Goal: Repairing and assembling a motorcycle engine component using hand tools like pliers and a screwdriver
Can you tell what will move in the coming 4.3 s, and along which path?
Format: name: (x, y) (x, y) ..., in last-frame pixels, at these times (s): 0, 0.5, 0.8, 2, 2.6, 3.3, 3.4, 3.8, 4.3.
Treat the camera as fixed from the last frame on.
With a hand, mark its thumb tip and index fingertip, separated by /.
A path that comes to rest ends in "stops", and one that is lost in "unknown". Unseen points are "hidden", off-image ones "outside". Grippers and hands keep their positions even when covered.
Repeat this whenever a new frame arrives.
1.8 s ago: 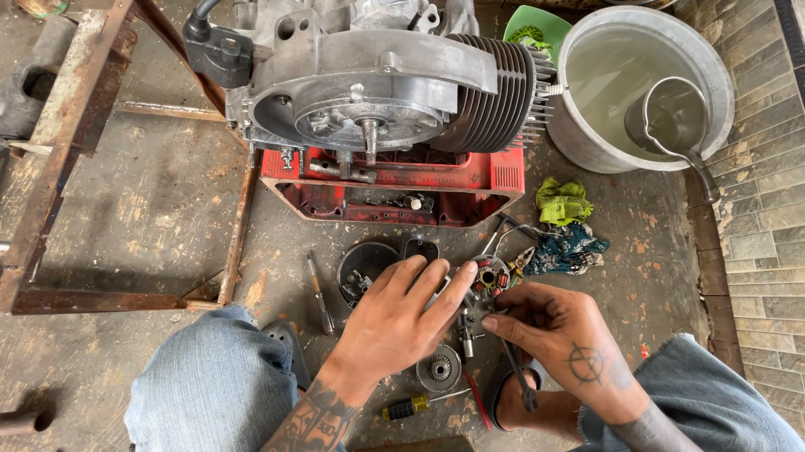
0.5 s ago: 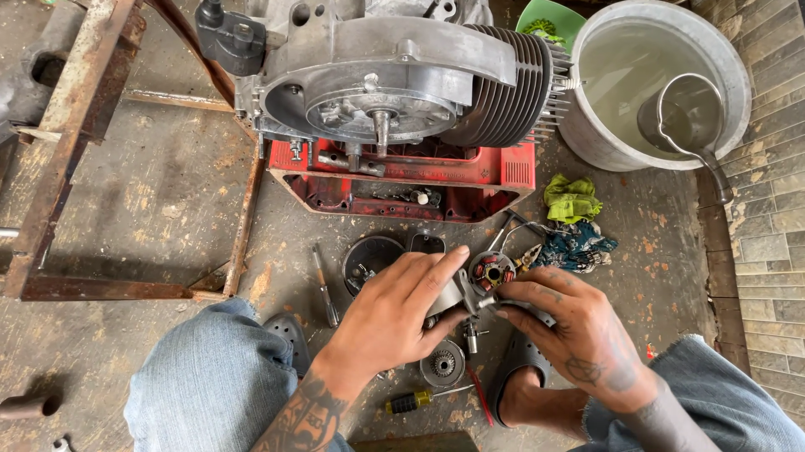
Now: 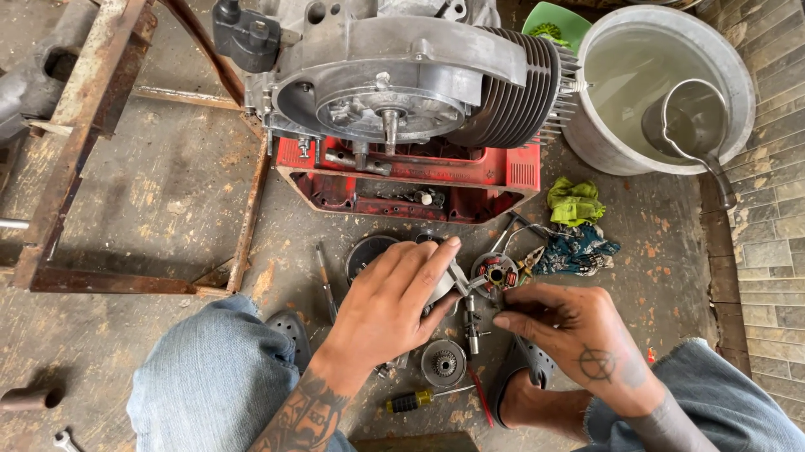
grey metal gear selector housing: (443, 286) (443, 295) (443, 296) (450, 302) (450, 299) (444, 287) (444, 290) stops
dark steel wrench: (528, 352) (513, 367) (534, 313) (536, 314) (507, 354) (535, 301) (537, 310) (505, 362) (536, 314)
small silver adjuster bolt: (477, 282) (482, 293) (485, 300) (492, 304) (489, 298) (486, 291) (484, 289) (486, 293) (489, 299)
left hand: (452, 294)/(450, 236) (449, 297)/(476, 258) (465, 315)/(458, 239) (464, 315)/(466, 247) (453, 296)/(466, 248) (462, 306)/(452, 233) (459, 299)/(454, 234) (451, 289)/(468, 249) (463, 311)/(457, 241)
right hand: (503, 326)/(506, 313) (497, 325)/(498, 323) (508, 309)/(504, 285) (508, 318)/(500, 294) (498, 334)/(501, 330) (512, 308)/(510, 286) (505, 318)/(509, 300) (495, 331)/(497, 325) (509, 313)/(503, 291)

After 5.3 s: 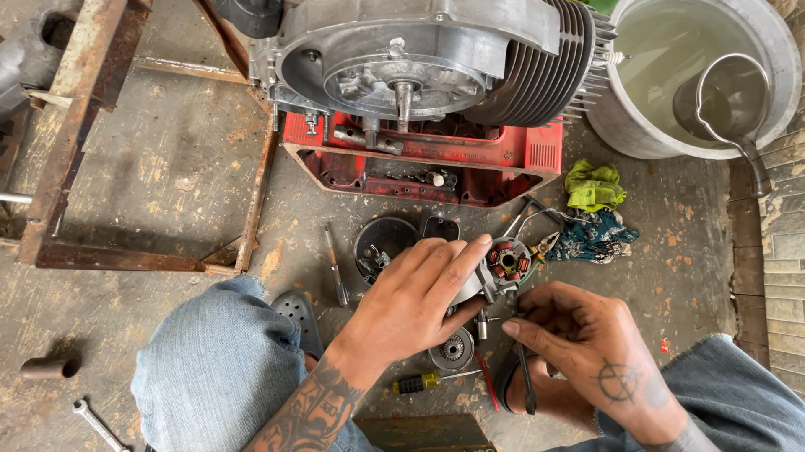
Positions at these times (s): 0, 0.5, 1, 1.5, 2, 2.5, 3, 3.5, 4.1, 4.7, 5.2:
grey metal gear selector housing: (468, 288) (466, 289) (456, 286) (454, 285) (459, 292) (451, 302) (447, 306) (460, 353) (458, 353) (463, 356) (461, 358)
dark steel wrench: (522, 355) (533, 365) (553, 320) (554, 309) (526, 357) (549, 328) (558, 276) (552, 298) (566, 302) (581, 313) (584, 314)
small silver adjuster bolt: (508, 289) (509, 289) (503, 290) (504, 289) (502, 300) (500, 312) (503, 302) (515, 320) (516, 315) (513, 311) (518, 308)
left hand: (480, 300)/(483, 233) (480, 305)/(482, 233) (480, 310)/(467, 227) (482, 314)/(465, 224) (464, 293)/(474, 237) (479, 328)/(471, 236) (475, 323)/(469, 251) (453, 296)/(485, 276) (442, 278)/(489, 290) (439, 263)/(505, 303) (443, 266)/(505, 308)
right hand: (513, 334)/(518, 329) (520, 329)/(522, 324) (514, 323)/(516, 295) (517, 315)/(527, 295) (510, 326)/(511, 322) (520, 329)/(518, 306) (548, 294)/(547, 277) (524, 305)/(530, 327) (531, 314)/(517, 310) (531, 323)/(522, 312) (553, 323)/(525, 281)

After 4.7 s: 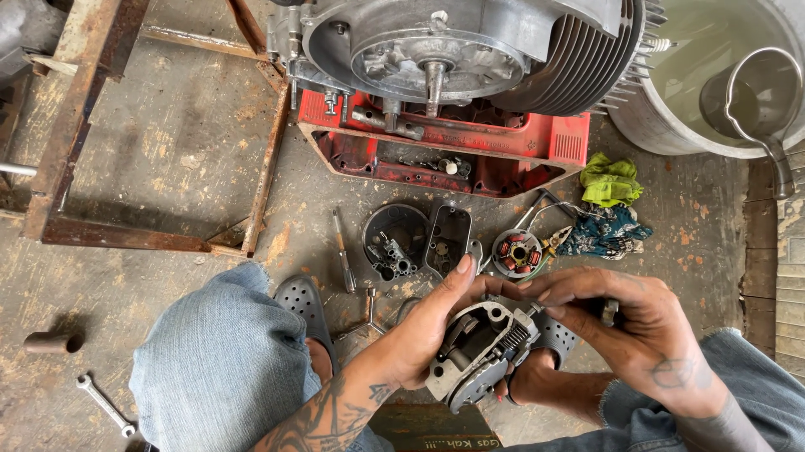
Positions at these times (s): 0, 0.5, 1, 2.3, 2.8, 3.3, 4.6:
grey metal gear selector housing: (479, 352) (478, 354) (479, 362) (478, 371) (476, 382) (482, 370) (473, 357)
dark steel wrench: (609, 314) (610, 314) (602, 313) (627, 329) (623, 357) (588, 359) (621, 298)
small silver adjuster bolt: (535, 309) (540, 305) (537, 325) (538, 334) (547, 354) hidden hidden
left hand: (459, 255)/(524, 298) (464, 259)/(525, 304) (473, 269)/(527, 306) (502, 319)/(529, 308) (504, 358)/(525, 311) (520, 341)/(533, 314) (497, 300)/(517, 309)
right hand: (553, 322)/(546, 310) (575, 322)/(549, 278) (548, 319)/(542, 319) (564, 356)/(555, 341) (562, 375)/(575, 366) (551, 340)/(556, 354) (544, 324)/(536, 298)

